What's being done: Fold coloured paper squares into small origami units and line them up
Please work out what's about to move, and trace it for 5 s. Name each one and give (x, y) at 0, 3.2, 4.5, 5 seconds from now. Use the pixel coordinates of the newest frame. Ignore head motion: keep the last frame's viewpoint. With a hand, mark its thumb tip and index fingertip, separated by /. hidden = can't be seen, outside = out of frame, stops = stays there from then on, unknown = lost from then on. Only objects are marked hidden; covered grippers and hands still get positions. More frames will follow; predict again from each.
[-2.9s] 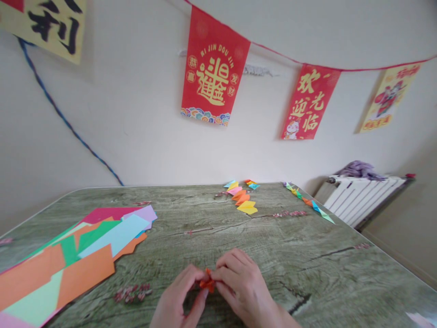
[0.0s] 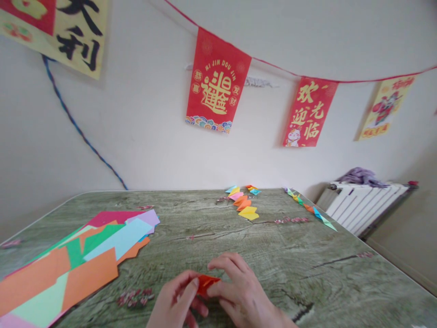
light blue paper strip: (120, 241) (120, 241) (198, 261) (207, 264)
pile of coloured paper sheets: (78, 258) (78, 258) (78, 258) (73, 266)
right hand: (220, 288)/(210, 298) (242, 243)/(243, 251) (235, 275)/(229, 245) unknown

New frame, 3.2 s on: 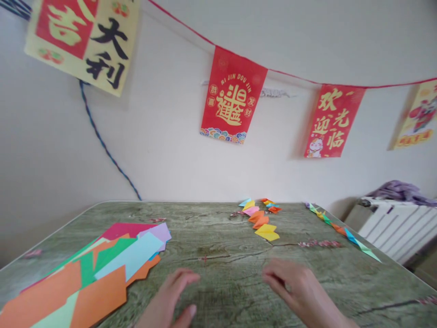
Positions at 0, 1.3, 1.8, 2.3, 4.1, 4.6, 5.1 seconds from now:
light blue paper strip: (132, 256) (214, 294) (224, 298) (233, 301) (238, 291) stops
pile of coloured paper sheets: (92, 269) (92, 269) (84, 286) (87, 280) (110, 275) (105, 280) (105, 281)
right hand: (266, 273)/(267, 283) (258, 314)/(248, 271) unknown

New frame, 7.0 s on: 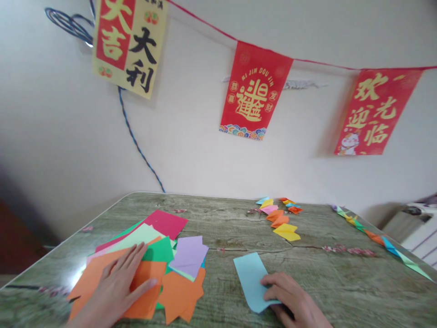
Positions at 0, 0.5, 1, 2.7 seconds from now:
light blue paper strip: (255, 281) (254, 280) (255, 281) (266, 296)
pile of coloured paper sheets: (142, 267) (148, 272) (155, 278) (153, 272)
right hand: (278, 304)/(265, 306) (275, 304)/(264, 307) (275, 302)/(263, 306) (197, 310)/(192, 286)

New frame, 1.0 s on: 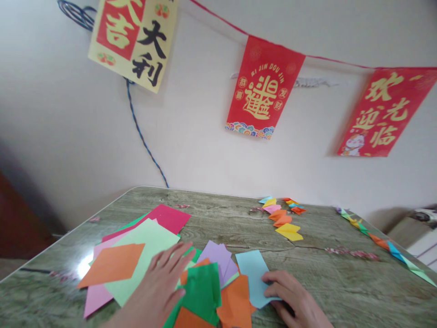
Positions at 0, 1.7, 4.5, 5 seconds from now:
light blue paper strip: (257, 277) (268, 292) stops
pile of coloured paper sheets: (160, 269) (157, 263) (151, 258) (160, 234)
left hand: (180, 292)/(197, 256) (152, 266)/(150, 249) (128, 265)/(137, 239) (158, 220)/(152, 214)
right hand: (277, 299)/(265, 301) (200, 301)/(194, 278) (186, 295)/(199, 251) (181, 259)/(198, 233)

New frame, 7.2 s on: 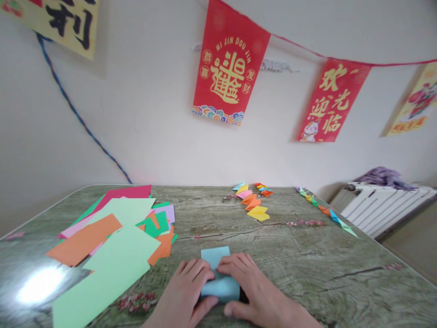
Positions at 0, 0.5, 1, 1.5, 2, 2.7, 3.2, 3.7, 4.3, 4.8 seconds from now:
light blue paper strip: (219, 276) (220, 281) (227, 280) (227, 275) (226, 277) (226, 278) (225, 277) (225, 277) (226, 274) (230, 277)
left hand: (218, 298)/(216, 285) outside/(221, 287) (210, 318)/(230, 296) (207, 312)/(225, 290) (216, 313)/(226, 290) (221, 315)/(226, 292) (221, 320)/(227, 292) (223, 321)/(227, 294) (223, 315)/(229, 292) (221, 315)/(225, 298)
right hand: (223, 319)/(215, 274) (231, 290)/(227, 302) (234, 269)/(233, 269) (232, 260)/(232, 261) (231, 259)/(229, 261) (231, 259)/(229, 262) (231, 259)/(228, 261) (231, 259)/(228, 261) (233, 278)/(222, 267) (253, 281)/(239, 264)

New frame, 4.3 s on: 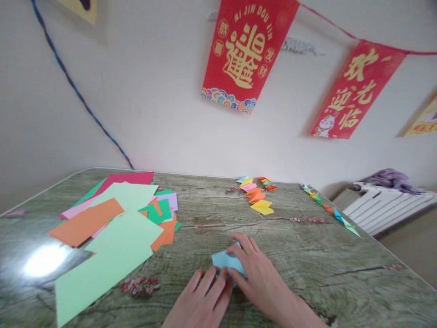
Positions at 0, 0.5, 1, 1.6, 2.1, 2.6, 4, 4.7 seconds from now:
light blue paper strip: (228, 263) (231, 267) (228, 272) (226, 282) (225, 276) (222, 269) (220, 269) (223, 267)
left hand: (225, 302)/(231, 281) (223, 303)/(227, 287) (201, 311)/(215, 273) (227, 316)/(220, 291) (216, 300)/(216, 299) (190, 303)/(217, 284) (193, 311)/(222, 285) (195, 315)/(221, 283)
right hand: (235, 268)/(225, 257) (255, 272)/(241, 255) (256, 294)/(230, 286) (236, 318)/(224, 292) (231, 295)/(231, 300) (223, 260)/(223, 263) (224, 258)/(222, 260) (227, 272)/(220, 258)

